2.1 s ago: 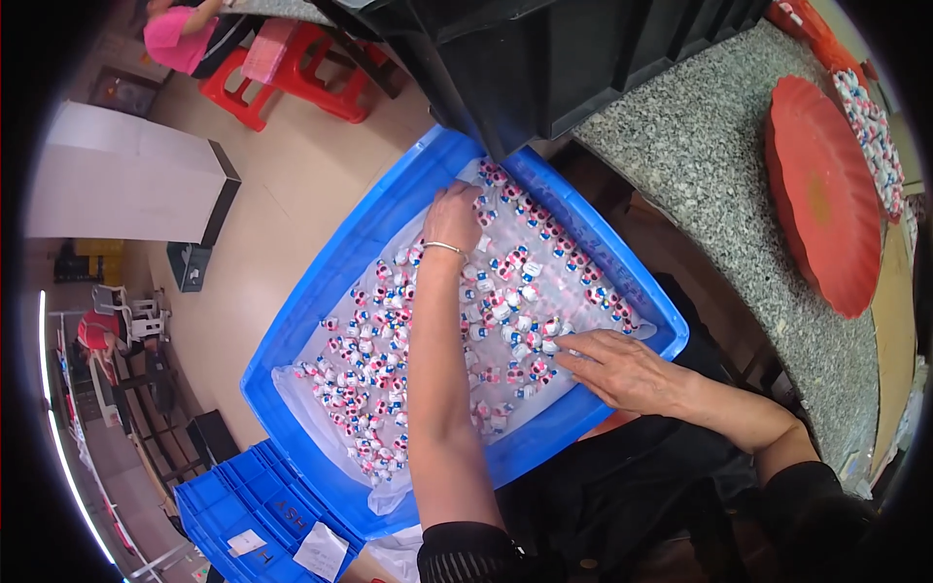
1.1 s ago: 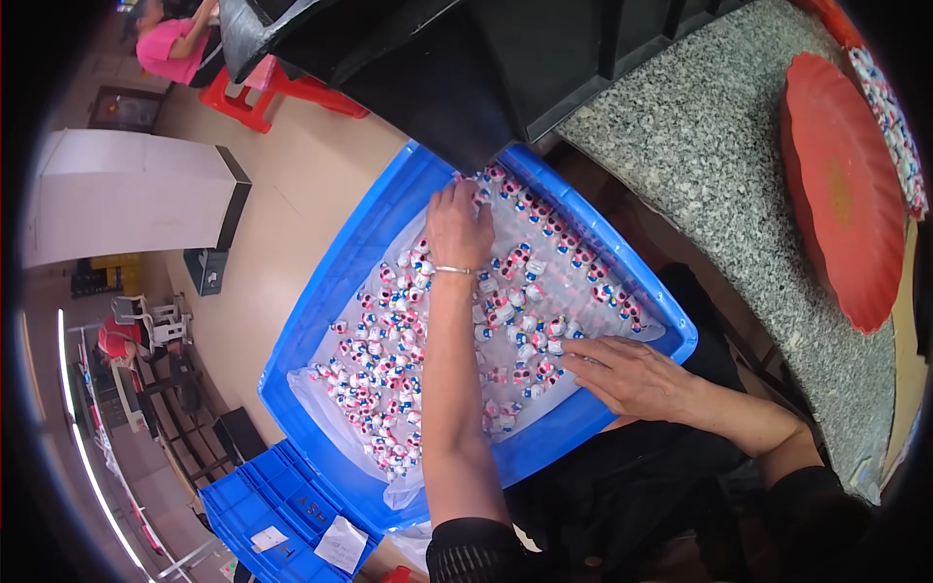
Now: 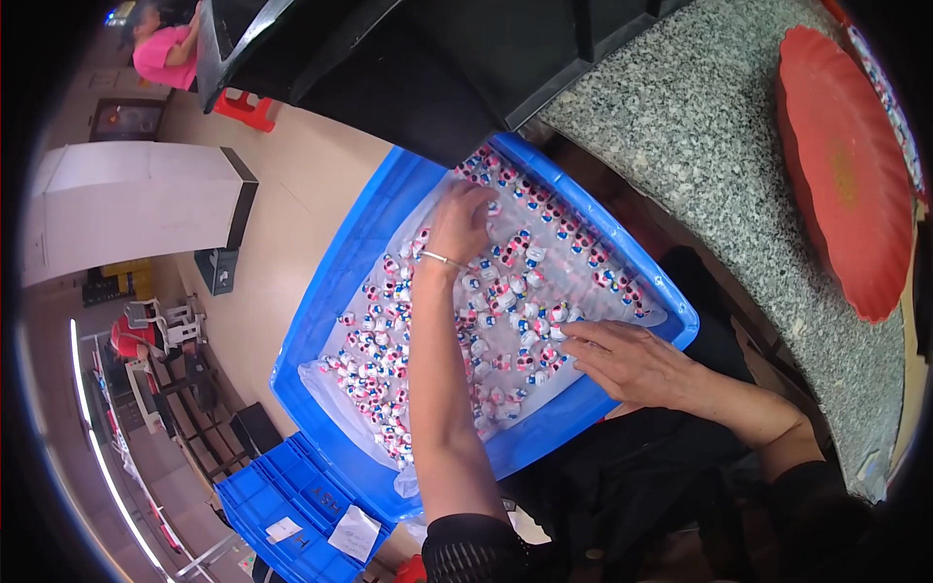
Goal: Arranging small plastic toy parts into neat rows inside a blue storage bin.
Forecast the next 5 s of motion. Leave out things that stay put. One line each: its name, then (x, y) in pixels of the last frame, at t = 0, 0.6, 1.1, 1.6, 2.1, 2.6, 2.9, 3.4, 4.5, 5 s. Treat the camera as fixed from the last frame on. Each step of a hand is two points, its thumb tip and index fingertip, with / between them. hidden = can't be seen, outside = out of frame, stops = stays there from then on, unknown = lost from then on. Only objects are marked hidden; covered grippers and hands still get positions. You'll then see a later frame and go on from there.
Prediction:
small white, pink and blue toy part: (493, 208) (494, 212) (493, 191) (466, 166) hidden hidden hidden hidden hidden hidden
small white, pink and blue toy part: hidden hidden hidden hidden (485, 225) (494, 212) (501, 205) hidden hidden hidden
small white, pink and blue toy part: hidden hidden hidden hidden hidden hidden hidden hidden (533, 250) (531, 228)
left hand: (476, 207)/(488, 187) (496, 218)/(490, 194) (492, 202)/(481, 185) (475, 188)/(469, 176) (487, 231)/(476, 217) (505, 221)/(494, 204) (501, 215)/(494, 197) (505, 240)/(496, 228) (535, 255)/(530, 236) (533, 240)/(528, 220)

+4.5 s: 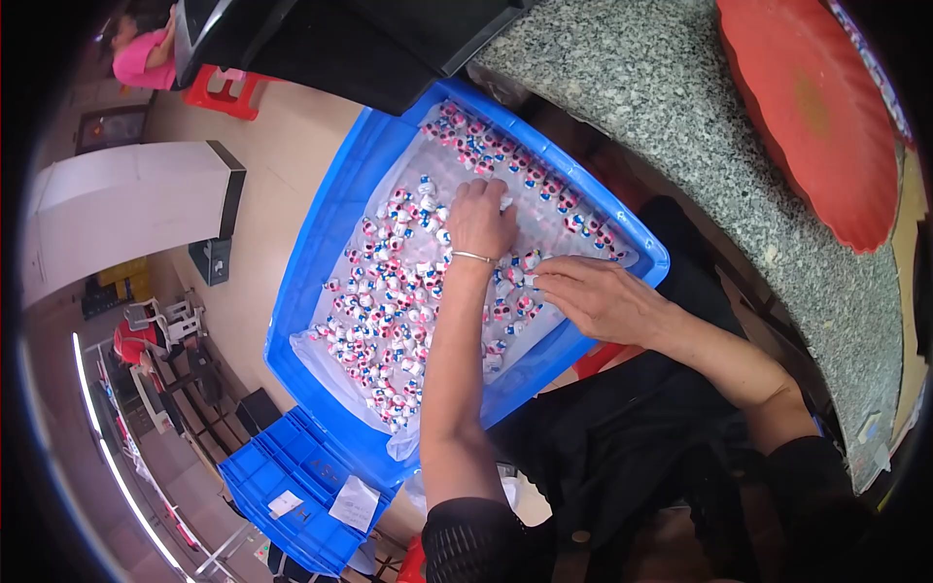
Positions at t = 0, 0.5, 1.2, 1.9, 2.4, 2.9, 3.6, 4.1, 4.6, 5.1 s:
small white, pink and blue toy part: (506, 203) (501, 181) hidden hidden hidden hidden hidden hidden hidden hidden
small white, pink and blue toy part: hidden hidden hidden hidden (475, 205) (528, 206) hidden hidden hidden hidden
small white, pink and blue toy part: hidden hidden hidden hidden hidden hidden (497, 235) (538, 218) hidden hidden
small white, pink and blue toy part: hidden hidden hidden hidden hidden hidden hidden hidden (549, 267) (544, 236)
left hand: (508, 208)/(502, 189) (505, 193)/(498, 174) (504, 237)/(509, 218) (512, 202)/(507, 186) (480, 208)/(466, 193) (524, 218)/(531, 199) (494, 236)/(495, 217) (542, 230)/(538, 208) (537, 269)/(552, 255) (545, 244)/(548, 225)
right hand: (552, 302)/(543, 284) (552, 302)/(544, 286) (553, 297)/(542, 281) (551, 303)/(542, 288) (553, 294)/(543, 283) (574, 318)/(561, 304) (577, 323)/(566, 310) (595, 345)/(584, 330) stops

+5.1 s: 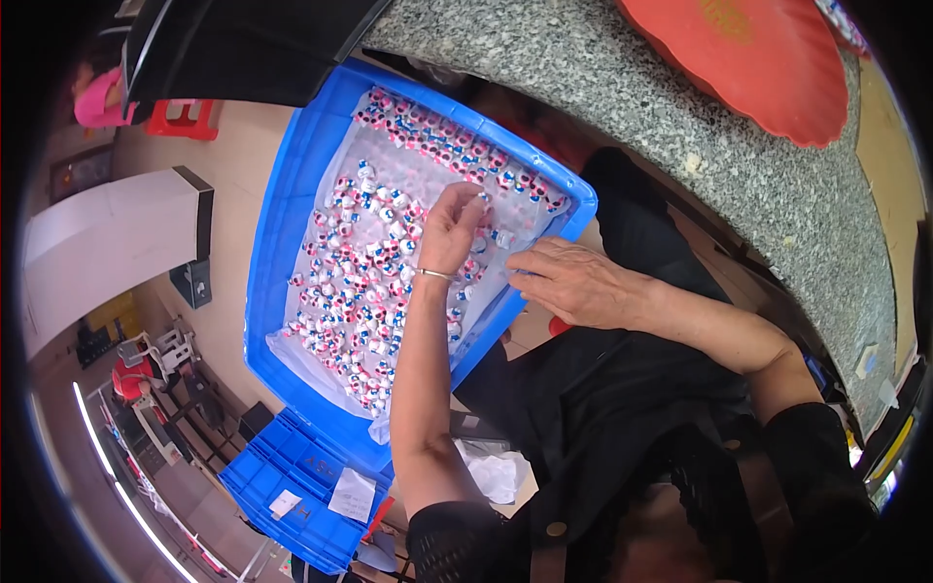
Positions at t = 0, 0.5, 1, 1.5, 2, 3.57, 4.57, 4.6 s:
small white, pink and blue toy part: hidden hidden (505, 236) (509, 218) (509, 202) hidden hidden hidden
small white, pink and blue toy part: hidden hidden hidden hidden hidden (480, 246) (534, 220) (534, 223)
left hand: (484, 207)/(486, 189) (495, 201)/(489, 185) (485, 193)/(478, 179) (498, 243)/(514, 227) (502, 207)/(499, 202) (477, 245)/(473, 231) (530, 230)/(537, 212) (528, 231)/(536, 214)
right hand: (535, 298)/(518, 283) (530, 227)/(524, 215) (539, 217)/(541, 210) (554, 220)/(541, 201) (569, 277)/(549, 244) (599, 295)/(579, 265) (609, 293)/(592, 266) (607, 293)/(589, 268)

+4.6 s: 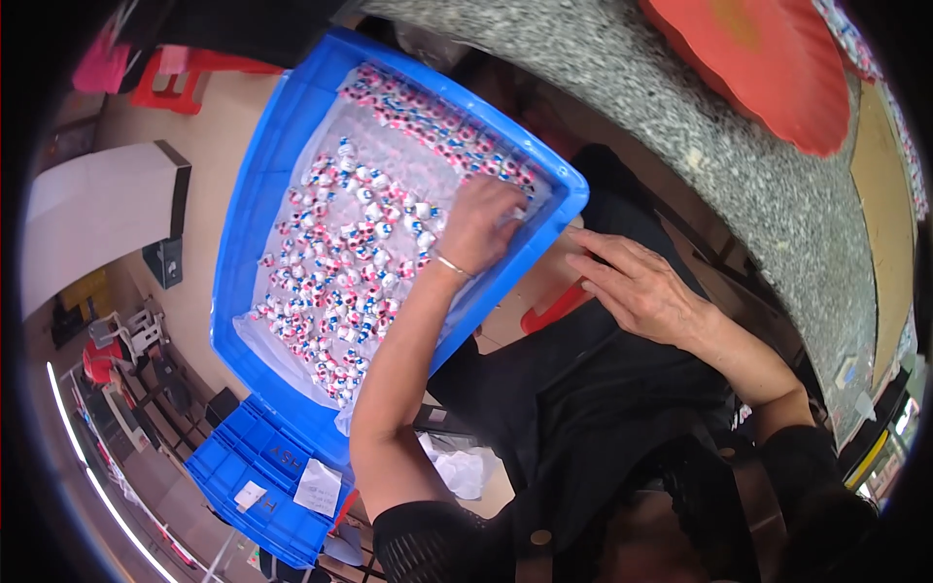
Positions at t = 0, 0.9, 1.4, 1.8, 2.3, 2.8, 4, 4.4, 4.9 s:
small white, pink and blue toy part: hidden (393, 162) (349, 111) (328, 119) (337, 103) (337, 103) hidden hidden hidden
small white, pink and blue toy part: hidden hidden hidden hidden (366, 152) (359, 117) hidden hidden hidden
small white, pink and blue toy part: hidden hidden hidden hidden hidden hidden (361, 138) (378, 123) hidden
left hand: (512, 221)/(522, 204) (403, 172)/(407, 156) (363, 115)/(351, 102) (338, 126)/(330, 112) (367, 160)/(355, 147) (366, 125)/(353, 112) (368, 148)/(365, 131) (383, 125)/(374, 117) (375, 181)/(379, 162)
right hand: (592, 289)/(576, 261) (458, 244)/(426, 220) (395, 136)/(373, 121) (374, 124)/(363, 114) (405, 127)/(379, 113) (399, 134)/(383, 122) (418, 153)/(400, 137) (415, 145)/(410, 136) (420, 146)/(409, 137)

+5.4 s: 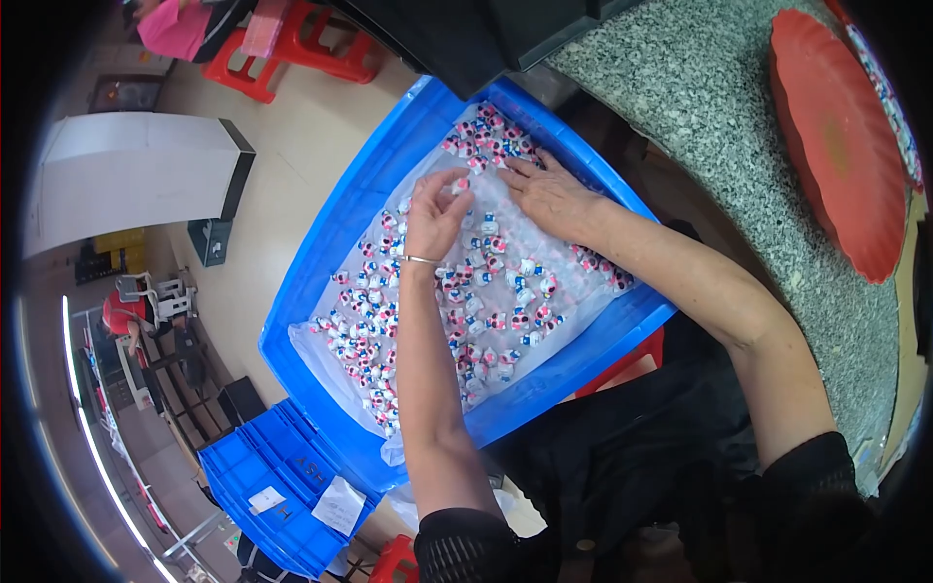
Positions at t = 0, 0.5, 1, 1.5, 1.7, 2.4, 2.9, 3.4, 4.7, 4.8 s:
small white, pink and blue toy part: (461, 185) (488, 180) (484, 180) (488, 179) (488, 179) hidden hidden hidden hidden hidden
small white, pink and blue toy part: hidden hidden hidden hidden (474, 211) (504, 187) hidden hidden hidden hidden
small white, pink and blue toy part: hidden hidden hidden hidden hidden hidden (467, 213) (515, 207) hidden hidden
left hand: (468, 196)/(464, 175) (479, 181)/(475, 174) (477, 187)/(470, 177) (495, 234)/(479, 225) (497, 238)/(489, 220) (508, 203)/(497, 181) (495, 248)/(490, 230) (518, 220)/(514, 203) (533, 229)/(528, 206) (533, 227)/(528, 203)
right hand: (528, 203)/(514, 190) (525, 203)/(516, 191) (526, 204)/(514, 191) (532, 207)/(516, 189) (538, 208)/(521, 190) (548, 218)/(530, 197) (554, 219)/(531, 200) (564, 236)/(546, 220) (575, 242)/(553, 222) (574, 244)/(552, 224)

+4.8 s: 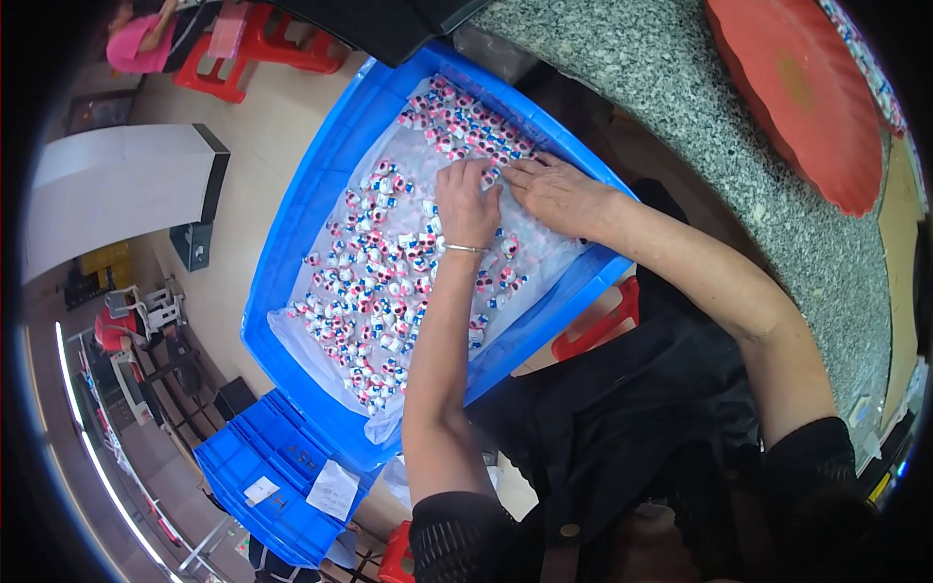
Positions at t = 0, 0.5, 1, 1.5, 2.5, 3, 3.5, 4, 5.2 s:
small white, pink and blue toy part: hidden (494, 228) (499, 194) hidden hidden hidden hidden hidden hidden
small white, pink and blue toy part: hidden hidden hidden hidden hidden (517, 276) (517, 222) (531, 215) hidden
left hand: (497, 189)/(490, 165) (489, 233)/(495, 213) (506, 209)/(500, 183) (509, 231)/(503, 213) (522, 220)/(512, 199) (498, 279)/(517, 266) (522, 229)/(507, 227) (523, 222)/(518, 218) (535, 253)/(533, 234)
right hand: (538, 203)/(516, 184) (541, 209)/(519, 190) (551, 218)/(540, 204) (559, 214)/(544, 200) (561, 237)/(545, 217) (564, 235)/(547, 214) (573, 238)/(562, 232) (576, 241)/(575, 245) (566, 263)/(585, 259)

